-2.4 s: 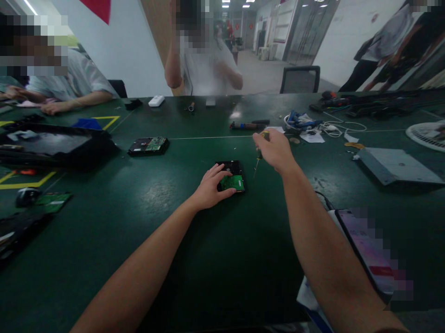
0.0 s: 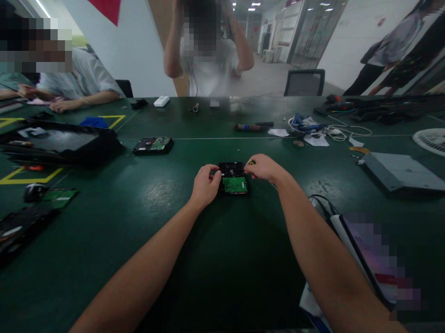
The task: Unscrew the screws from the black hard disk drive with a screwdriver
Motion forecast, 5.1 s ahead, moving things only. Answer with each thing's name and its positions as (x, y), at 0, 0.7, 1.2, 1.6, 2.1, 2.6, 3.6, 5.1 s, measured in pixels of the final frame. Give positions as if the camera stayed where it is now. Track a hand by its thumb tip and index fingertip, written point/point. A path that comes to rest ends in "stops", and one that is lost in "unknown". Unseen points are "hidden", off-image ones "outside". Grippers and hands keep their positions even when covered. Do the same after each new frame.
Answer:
left hand: (219, 172)/(219, 169) (214, 167)/(216, 171) (214, 165)/(215, 185) (212, 165)/(215, 178) (217, 168)/(217, 179) (220, 171)/(218, 172) (223, 170)/(219, 161) (239, 194)/(239, 177)

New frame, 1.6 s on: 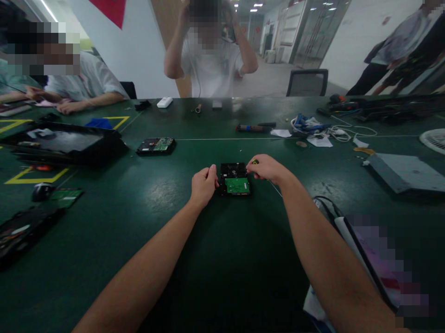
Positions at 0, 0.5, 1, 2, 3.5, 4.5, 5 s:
left hand: (215, 165)/(217, 178) (220, 168)/(219, 179) (222, 172)/(221, 172) (226, 170)/(222, 161) (242, 195)/(241, 177) stops

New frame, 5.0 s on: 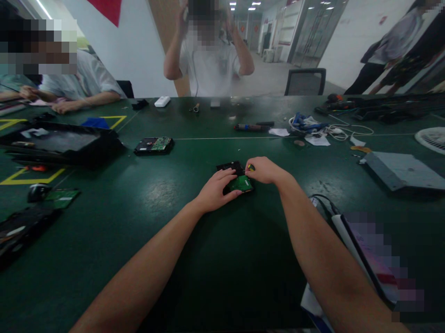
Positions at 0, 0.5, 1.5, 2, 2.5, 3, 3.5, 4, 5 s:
yellow and black screwdriver: (252, 168) (252, 169) (251, 169) (260, 153) (254, 151) (252, 152) (252, 151) (252, 151) (248, 153)
right hand: (247, 173)/(247, 172) (247, 172)/(247, 172) (246, 174)/(246, 173) (254, 154)/(252, 152) (246, 143)/(250, 144) (244, 145)/(249, 147) (244, 146)/(249, 146) (244, 146)/(249, 147) (242, 145)/(243, 145)

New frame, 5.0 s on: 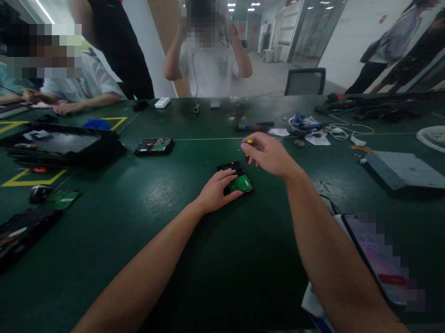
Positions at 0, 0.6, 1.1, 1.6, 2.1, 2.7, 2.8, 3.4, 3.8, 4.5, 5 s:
black hard disk drive with green circuit board: (237, 179) (237, 179) (237, 179) (237, 178) (237, 179) (237, 179) (237, 179) (236, 179) (236, 179) (237, 183) (241, 192)
yellow and black screwdriver: (248, 154) (250, 156) (249, 156) (247, 155) (247, 156) (250, 155) (249, 156) (247, 157) (243, 154) (251, 153) (265, 164)
right hand: (242, 145)/(243, 145) (243, 142)/(245, 150) (243, 144)/(247, 150) (243, 142)/(239, 148) (240, 144)/(247, 146) (247, 136)/(245, 145) (244, 138)/(246, 145) (241, 143)/(244, 146) (239, 140)/(240, 143) (247, 157)/(248, 144) (259, 166)/(263, 152)

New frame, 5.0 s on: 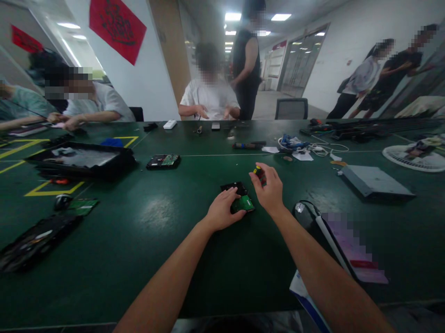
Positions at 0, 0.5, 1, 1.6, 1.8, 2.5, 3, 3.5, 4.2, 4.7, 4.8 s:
right hand: (253, 175)/(255, 164) (254, 179)/(257, 164) (252, 181)/(257, 164) (253, 181)/(258, 165) (254, 181)/(259, 165) (252, 181)/(257, 165) (253, 181)/(258, 165) stops

